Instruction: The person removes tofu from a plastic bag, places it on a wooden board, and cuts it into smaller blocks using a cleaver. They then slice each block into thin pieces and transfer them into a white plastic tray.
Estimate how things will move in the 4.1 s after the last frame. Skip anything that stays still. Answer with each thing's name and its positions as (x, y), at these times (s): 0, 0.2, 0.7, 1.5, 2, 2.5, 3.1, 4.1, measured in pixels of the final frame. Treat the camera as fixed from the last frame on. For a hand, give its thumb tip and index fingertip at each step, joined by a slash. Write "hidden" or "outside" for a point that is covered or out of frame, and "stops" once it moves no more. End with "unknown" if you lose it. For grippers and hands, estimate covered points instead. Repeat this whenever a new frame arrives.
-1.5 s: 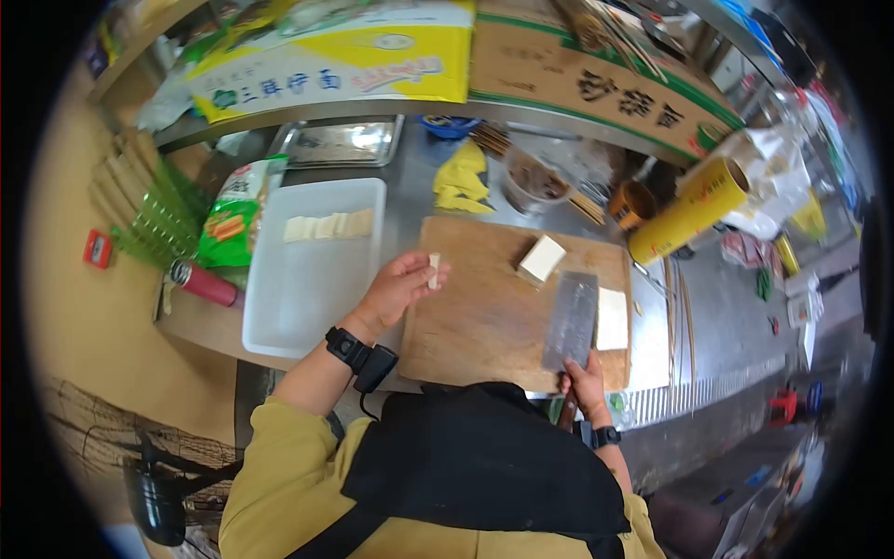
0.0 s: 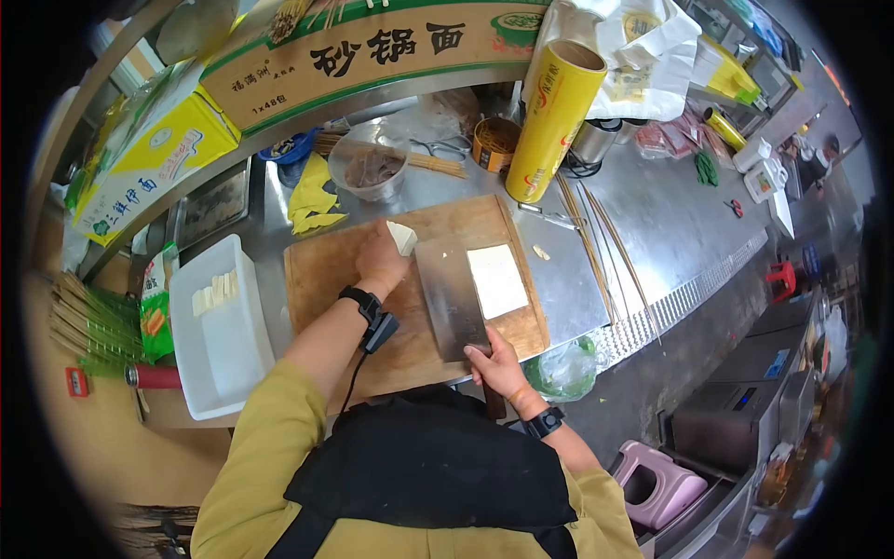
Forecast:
steel cleaver: (453, 300) (476, 296) (464, 325) (447, 336) (439, 332) (422, 340) (397, 349) (433, 343)
smaller white tofu block: (400, 238) (402, 248) (395, 323) (397, 334) (388, 329) (380, 327) (369, 330) (383, 326)
left hand: (406, 258)/(381, 219) (400, 265)/(393, 229) (397, 343)/(407, 294) (388, 350)/(385, 311) (389, 347)/(383, 309) (373, 325)/(380, 314) stops
right hand: (467, 350)/(467, 331) (490, 351)/(490, 331) (475, 373)/(480, 360) (456, 388)/(466, 372) (452, 389)/(458, 373) (428, 403)/(438, 396) (407, 412)/(417, 404) (429, 405)/(439, 397)

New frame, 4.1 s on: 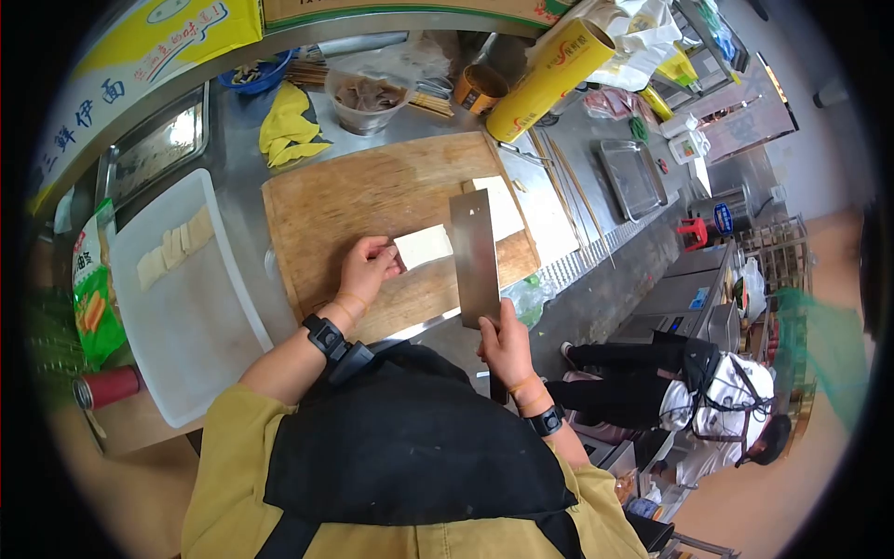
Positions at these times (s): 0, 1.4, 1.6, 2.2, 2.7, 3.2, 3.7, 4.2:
steel cleaver: (475, 260) (417, 268) (413, 274) (422, 232) (453, 247) (446, 255) (439, 258) (409, 262)
smaller white tofu block: (423, 247) (418, 247) (418, 247) (418, 247) (418, 247) (415, 248) (441, 241) (441, 241)
thin white tofu slice: hidden (401, 254) (398, 252) (185, 223) hidden hidden hidden hidden
thin white tofu slice: hidden hidden hidden hidden hidden hidden (412, 250) (388, 233)
left hand: (395, 250)/(392, 242) (394, 251)/(385, 245) (401, 254)/(380, 245) (194, 230)/(173, 225) (312, 224)/(309, 209) (411, 249)/(407, 242) (411, 251)/(406, 244) (402, 244)/(381, 238)
right hand: (479, 322)/(488, 313) (440, 324)/(445, 310) (435, 328)/(441, 311) (456, 302)/(457, 285) (473, 312)/(483, 300) (468, 318)/(478, 302) (465, 318)/(472, 304) (437, 316)/(441, 295)

